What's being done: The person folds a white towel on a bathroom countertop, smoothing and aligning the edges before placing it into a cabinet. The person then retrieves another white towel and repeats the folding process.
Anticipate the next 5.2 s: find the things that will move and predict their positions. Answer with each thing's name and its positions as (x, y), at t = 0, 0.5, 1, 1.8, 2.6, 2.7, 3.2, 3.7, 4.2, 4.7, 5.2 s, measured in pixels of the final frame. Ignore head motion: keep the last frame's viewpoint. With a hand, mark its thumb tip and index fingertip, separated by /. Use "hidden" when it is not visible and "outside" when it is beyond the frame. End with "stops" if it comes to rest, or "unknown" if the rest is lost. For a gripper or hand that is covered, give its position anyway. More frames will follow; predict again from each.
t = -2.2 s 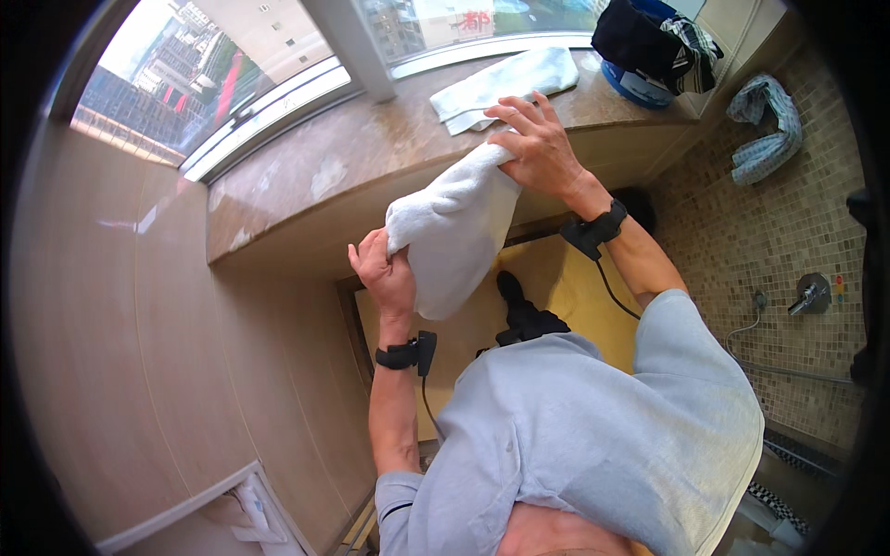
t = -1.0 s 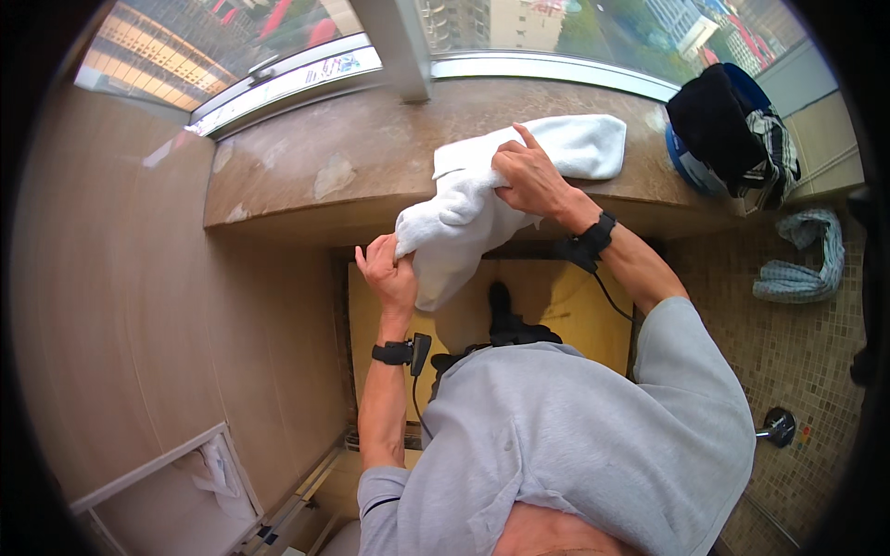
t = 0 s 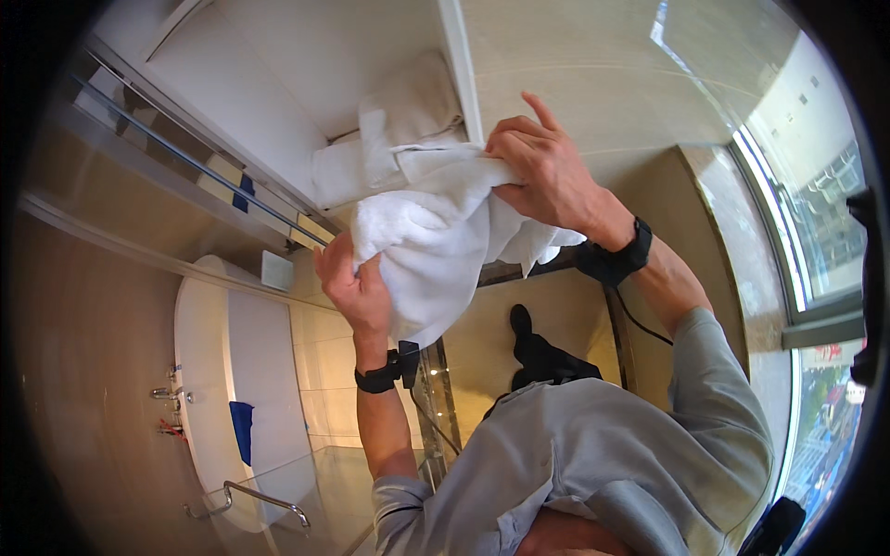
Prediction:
white towel: (421, 257) (335, 162) (340, 150) (294, 72) (310, 142) (306, 142) (309, 139) (327, 133) stops
white towel: (512, 222) (406, 141) (393, 147) (328, 25) (375, 105) (375, 109) (373, 106) (377, 113) (378, 105) (402, 114) (384, 111)
left hand: (375, 243)/(365, 231) (289, 149)/(278, 149) (313, 108)/(309, 112) (255, 80)/(247, 71) (332, 222)/(327, 193) (345, 223)/(330, 187) (349, 216)/(341, 194) (388, 218)/(361, 188) (352, 196)/(351, 175) (411, 196)/(405, 168) (384, 196)/(359, 168)
right hand: (504, 181)/(496, 156) (367, 92)/(369, 80) (368, 77)/(370, 67) (360, 26)/(349, 11) (403, 166)/(402, 158) (405, 166)/(404, 159) (398, 172)/(387, 157) (436, 117)/(414, 104) (432, 110)/(427, 101) (435, 117)/(436, 104) (437, 144)/(414, 120)

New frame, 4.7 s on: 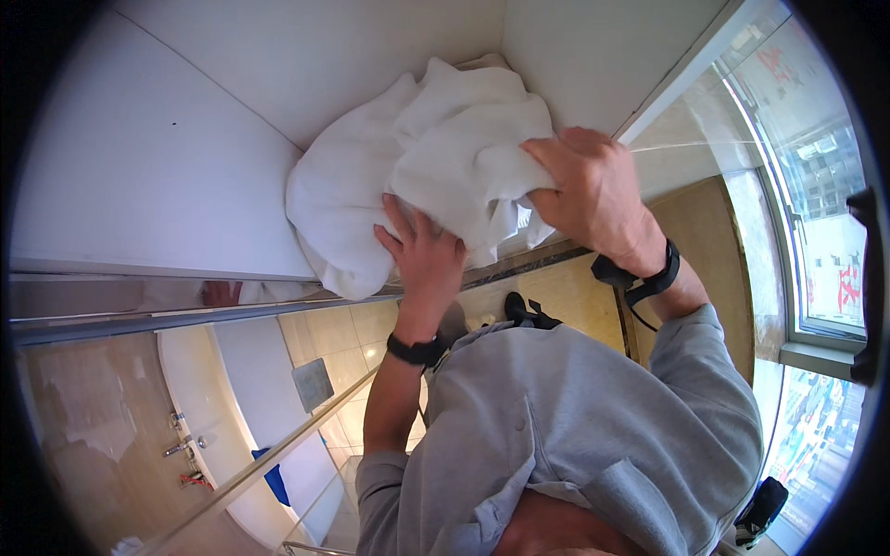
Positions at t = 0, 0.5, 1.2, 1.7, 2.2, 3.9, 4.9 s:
white towel: (470, 160) (460, 177) (467, 201) (470, 211) (496, 290) (461, 274) (436, 225)
left hand: (455, 245)/(446, 209) (433, 264)/(399, 232) (411, 303)/(357, 259) (394, 291)/(358, 249) (501, 377)/(497, 340) (398, 306)/(395, 284) (372, 239)/(370, 214)
right hand: (533, 182)/(538, 164) (525, 214)/(501, 183) (513, 309)/(511, 295) (532, 285)/(513, 266) (539, 380)/(526, 364) (515, 249)/(512, 236) (478, 193)/(479, 188)

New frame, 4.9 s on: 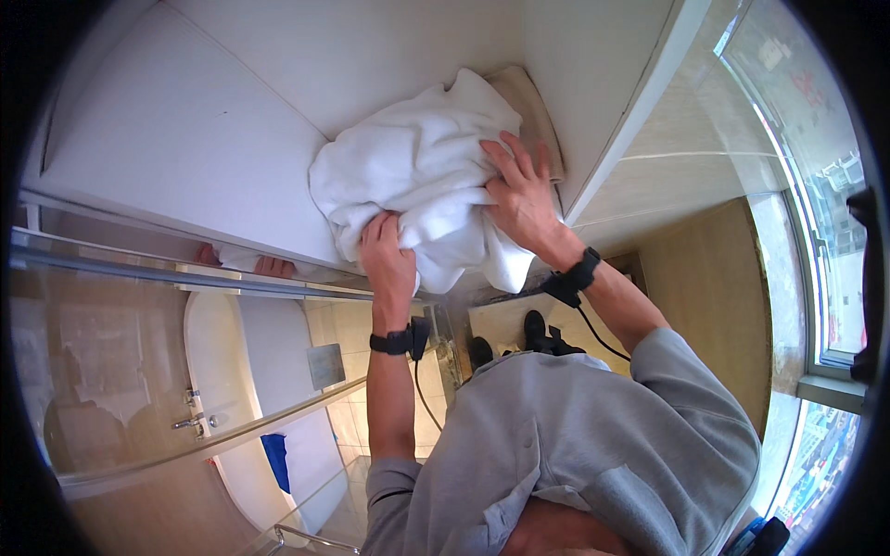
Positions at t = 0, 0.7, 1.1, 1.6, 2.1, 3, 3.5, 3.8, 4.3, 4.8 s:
white towel: (456, 229) (436, 210) (436, 201) (438, 240) (494, 219) (441, 256) (445, 271) (442, 276) (438, 251) (403, 299)
left hand: (395, 239)/(395, 215) (361, 172)/(362, 176) (345, 168)/(348, 173) (373, 242)/(375, 232) (473, 234)/(480, 228) (373, 253)/(378, 242) (390, 297)/(389, 286) (386, 282)/(389, 274) (362, 262)/(367, 248) (348, 332)/(347, 325)
right hand: (497, 201)/(498, 196) (451, 135)/(453, 126) (457, 132)/(457, 126) (503, 199)/(503, 199) (531, 214)/(528, 207) (482, 224)/(482, 221) (495, 254)/(496, 245) (490, 253)/(493, 248) (500, 207)/(496, 200) (481, 257)/(477, 253)

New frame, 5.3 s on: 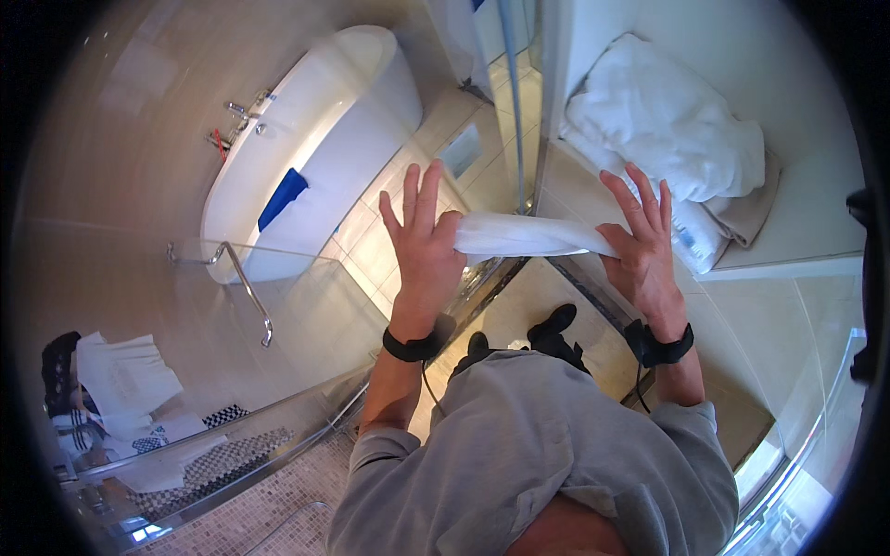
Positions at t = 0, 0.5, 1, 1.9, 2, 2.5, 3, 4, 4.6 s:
white towel: (531, 236) (415, 302) (370, 291) (330, 210) (323, 204) (321, 190) (313, 195) (367, 256) (436, 369)
blue cloth: (282, 197) (282, 197) (282, 197) (282, 197) (282, 197) (282, 197) (275, 201) (348, 220) (433, 336)
left hand: (459, 230)/(456, 226) (362, 301)/(363, 299) (342, 308)/(340, 301) (311, 225)/(312, 216) (305, 218)/(306, 209) (303, 199)/(306, 195) (299, 206)/(300, 197) (342, 236)/(342, 231) (427, 316)/(427, 316)
right hand: (608, 243)/(604, 234) (470, 305)/(470, 296) (404, 278)/(405, 275) (349, 203)/(349, 199) (340, 200)/(341, 195) (326, 198)/(328, 194) (325, 196)/(327, 193) (391, 284)/(400, 279) (444, 420)/(454, 423)

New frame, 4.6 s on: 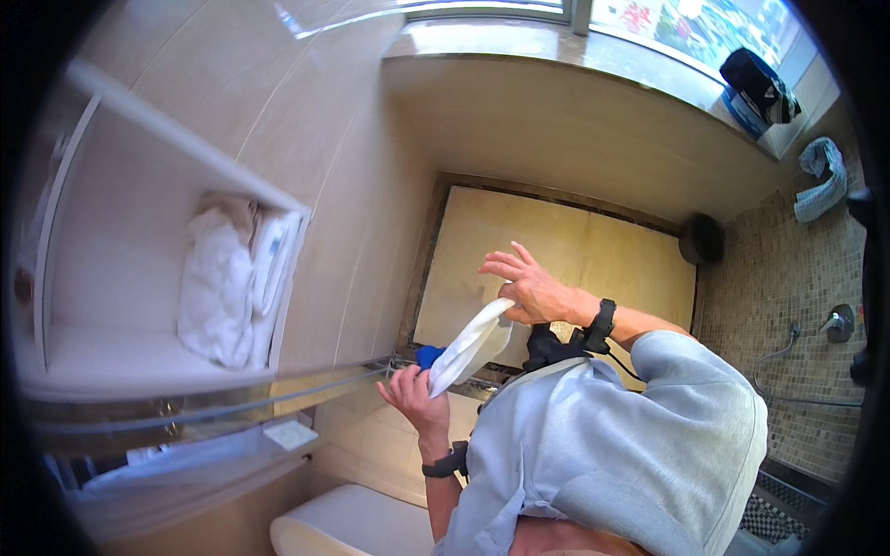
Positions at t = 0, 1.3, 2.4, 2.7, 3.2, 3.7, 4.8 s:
white towel: (470, 345) outside (637, 16) (650, 2) (627, 70) stops
blue cloth: (428, 357) outside (522, 49) stops
left hand: (434, 374)/(430, 372) outside (593, 6)/outside outside (587, 83)/(594, 79) (603, 95)/(607, 84) (610, 87)/(612, 84)
right hand: (511, 313)/(509, 304) (570, 0)/outside (663, 23)/(664, 16) (678, 10)/(678, 2) (659, 102)/(661, 101) (654, 109)/(655, 101) (646, 110)/(648, 103)

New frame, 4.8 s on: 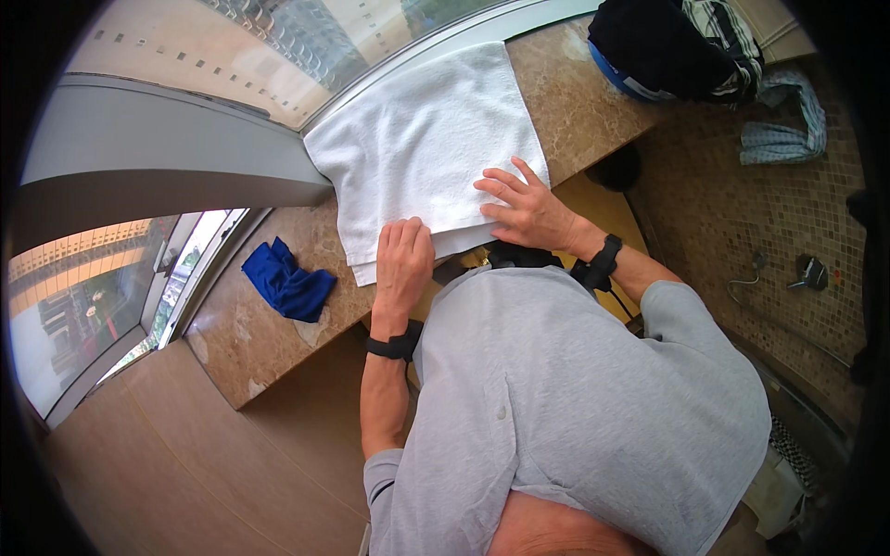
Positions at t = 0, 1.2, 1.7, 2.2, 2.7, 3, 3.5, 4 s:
left hand: (426, 238)/(425, 234) (420, 254)/(418, 249) (426, 265)/(426, 259) (425, 242)/(411, 223) (435, 258)/(425, 240) (435, 260)/(431, 242) (430, 262)/(432, 252) (432, 277)/(431, 272)
right hand: (496, 228)/(493, 213) (502, 223)/(507, 224) (501, 235)/(511, 232) (505, 170)/(501, 161) (502, 227)/(505, 210) (499, 227)/(499, 219) (495, 238)/(504, 228) (502, 228)/(511, 228)

